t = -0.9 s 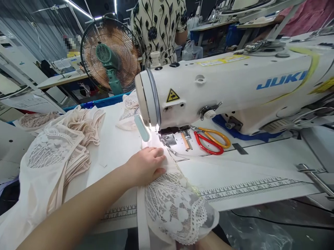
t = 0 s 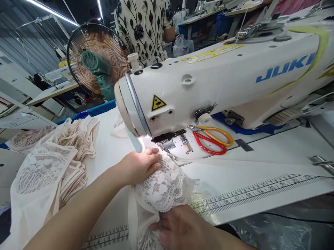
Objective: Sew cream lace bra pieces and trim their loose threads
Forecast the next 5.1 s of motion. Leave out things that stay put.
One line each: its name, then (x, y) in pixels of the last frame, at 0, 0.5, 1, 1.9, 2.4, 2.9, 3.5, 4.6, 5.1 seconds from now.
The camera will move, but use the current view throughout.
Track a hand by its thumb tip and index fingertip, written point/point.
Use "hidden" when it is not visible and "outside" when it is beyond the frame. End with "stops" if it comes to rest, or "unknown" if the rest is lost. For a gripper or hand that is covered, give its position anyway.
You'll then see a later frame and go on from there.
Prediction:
cream lace bra piece: (151, 205) (149, 197) (148, 191) (140, 203) (147, 222) (145, 203) (141, 193) (134, 198) (143, 190)
left hand: (158, 165)/(161, 158) (158, 164)/(161, 156) (157, 159)/(157, 153) (148, 181)/(161, 178) (164, 198)/(170, 183) (159, 183)/(166, 176) (155, 165)/(162, 160) unknown
right hand: (159, 241)/(139, 217) (152, 221)/(137, 204) (149, 212)/(138, 195) (188, 177)/(173, 170) (187, 187)/(176, 184) (177, 181)/(170, 175) (169, 177)/(165, 161) (167, 202)/(159, 182) (161, 210)/(155, 182)

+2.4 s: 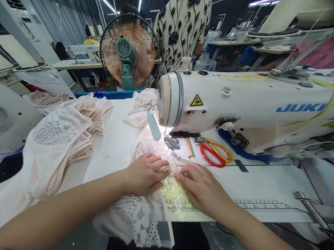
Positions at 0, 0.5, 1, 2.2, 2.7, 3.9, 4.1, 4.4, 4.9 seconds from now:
cream lace bra piece: (142, 199) (142, 184) (140, 176) (135, 177) (147, 172) (155, 171) (155, 171) (156, 171) (155, 167)
left hand: (162, 185)/(170, 174) (161, 172)/(168, 168) (161, 156)/(167, 154) unknown
right hand: (185, 181)/(175, 177) (177, 175)/(170, 169) (169, 170)/(168, 156) (165, 187)/(161, 171) (160, 191)/(160, 168) (173, 173)/(171, 160) stops

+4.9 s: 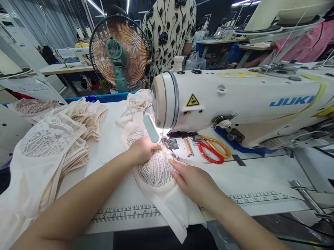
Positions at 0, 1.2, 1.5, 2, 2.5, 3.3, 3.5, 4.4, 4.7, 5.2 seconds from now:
cream lace bra piece: (155, 170) (152, 157) (150, 151) (150, 148) (150, 147) (144, 139) (143, 137) (141, 133) (140, 129) (139, 128)
left hand: (154, 148)/(161, 150) (145, 171)/(143, 144) (144, 159)/(140, 141) (142, 148)/(140, 132) (141, 144)/(138, 131) (155, 165)/(153, 148) (158, 166)/(153, 148) (162, 171)/(157, 150) (158, 163)/(155, 146) (166, 181)/(172, 174)
right hand: (175, 171)/(169, 161) (178, 171)/(172, 168) (173, 166)/(168, 154) (170, 165)/(167, 151) (172, 168)/(169, 153) (181, 210)/(170, 198) (181, 211)/(169, 199) (182, 207)/(172, 197) (183, 204)/(173, 194) (187, 184)/(180, 181)

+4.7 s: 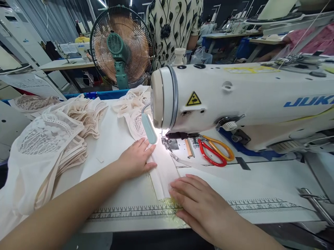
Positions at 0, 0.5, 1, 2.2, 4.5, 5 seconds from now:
cream lace bra piece: (139, 128) (138, 127) (137, 126) (135, 118) (138, 114) (136, 114)
red and yellow scissors: (213, 149) (213, 149) (213, 149) (213, 149) hidden (204, 147)
left hand: (156, 164)/(154, 145) (163, 183)/(170, 176) (160, 179)/(167, 172) (154, 153)/(163, 153) (143, 129)/(147, 125) (139, 130)/(144, 127)
right hand: (180, 209)/(169, 197) (185, 187)/(178, 183) (179, 180)/(175, 177) (181, 180)/(175, 169) unknown

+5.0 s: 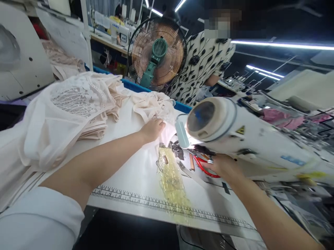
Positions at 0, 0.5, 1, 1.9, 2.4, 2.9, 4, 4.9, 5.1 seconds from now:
cream lace bra piece: (162, 115) (164, 186) outside outside outside outside outside outside outside
red and yellow scissors: (205, 165) outside outside outside outside outside outside outside outside
left hand: (158, 129)/(163, 128) outside outside outside outside outside outside outside outside
right hand: (202, 157)/(206, 157) outside outside outside outside outside outside outside outside

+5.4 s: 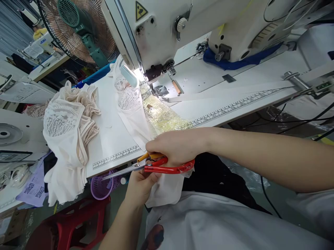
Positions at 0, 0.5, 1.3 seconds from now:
red and yellow scissors: (151, 165) (189, 152) (198, 184)
left hand: (159, 171)/(161, 163) (156, 170)/(159, 173) (163, 172)/(162, 178)
right hand: (163, 166)/(162, 158) (178, 174)/(182, 162) (194, 200)/(206, 187)

